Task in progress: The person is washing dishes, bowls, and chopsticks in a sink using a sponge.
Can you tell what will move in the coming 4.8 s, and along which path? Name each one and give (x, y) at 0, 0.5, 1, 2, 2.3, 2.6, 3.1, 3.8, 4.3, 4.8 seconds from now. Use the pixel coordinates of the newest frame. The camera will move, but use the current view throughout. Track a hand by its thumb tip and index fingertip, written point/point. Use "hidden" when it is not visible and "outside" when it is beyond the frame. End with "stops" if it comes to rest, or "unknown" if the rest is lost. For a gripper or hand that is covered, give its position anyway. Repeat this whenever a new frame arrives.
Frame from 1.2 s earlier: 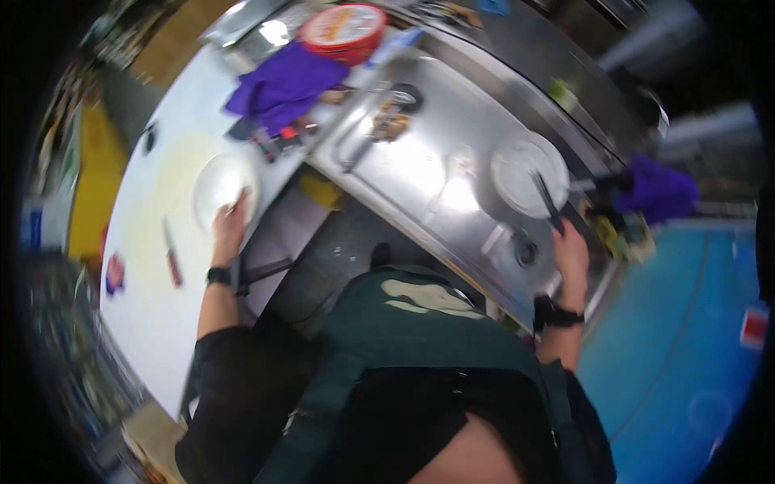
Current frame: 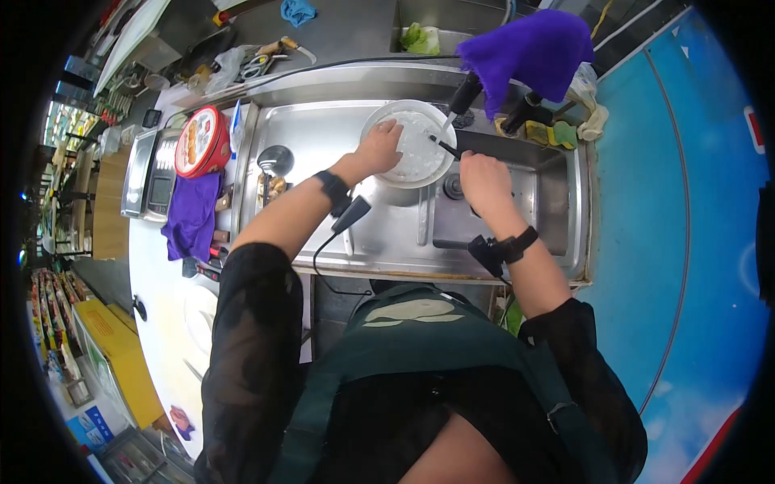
black chopsticks: (451, 150) (455, 154) (432, 165) (491, 141) (489, 151) (492, 149) (486, 157) (500, 155) (501, 153) (478, 145)
white bowl with floral pattern: (412, 146) (411, 146) (410, 147) (449, 154) (453, 154) (443, 148) (433, 156) (449, 148) (465, 142) (426, 140)
left hand: (398, 154)/(400, 126) (397, 124)/(402, 110) (386, 120)/(390, 116) (424, 144)/(421, 131) (449, 161)/(437, 118) (463, 190)/(469, 157) (403, 168)/(405, 163) (413, 131)/(420, 128) (474, 131)/(456, 102) (422, 104)/(412, 101)
right hand: (469, 171)/(471, 165) (471, 171)/(473, 168) (459, 176)/(460, 179) (484, 159)/(483, 165) (474, 163)/(473, 169) (474, 160)/(473, 165) (478, 143)/(463, 164) (488, 154)/(490, 167) (485, 152)/(485, 160) (460, 147)/(464, 154)

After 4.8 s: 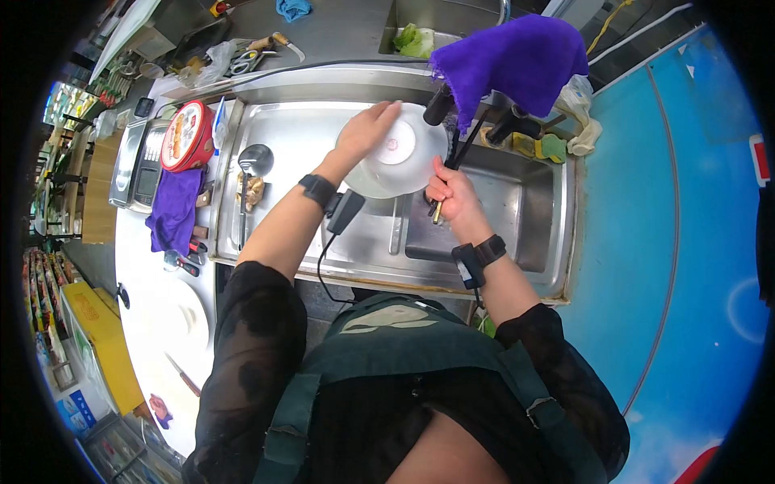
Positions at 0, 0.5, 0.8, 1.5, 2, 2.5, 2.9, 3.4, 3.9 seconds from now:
black chopsticks: (454, 157) (445, 155) (482, 203) (496, 220) (402, 233) (395, 167) (355, 128) (353, 139) (363, 124)
white bowl with floral pattern: (401, 149) (391, 139) (445, 165) (451, 187) (396, 209) (273, 213) (261, 234) (248, 247) (234, 224)
large plain white bowl: (373, 172) (373, 172) (373, 172) (373, 172) (373, 172) (373, 172) (373, 172) (373, 155) (335, 181)
left hand: (398, 112)/(391, 107) (352, 160)/(350, 150) (387, 184)/(389, 172) (380, 208)/(390, 198) (361, 210)/(382, 203) (266, 249)/(249, 209) (255, 271)/(240, 236) (244, 280)/(229, 249) (241, 264)/(222, 223)
right hand: (435, 158)/(439, 166) (435, 153)/(436, 158) (471, 189)/(470, 193) (478, 214)/(477, 219) (426, 240)/(422, 228) (419, 172)/(427, 170) (374, 158)/(387, 152) (378, 154)/(384, 151) (360, 145)/(361, 137)

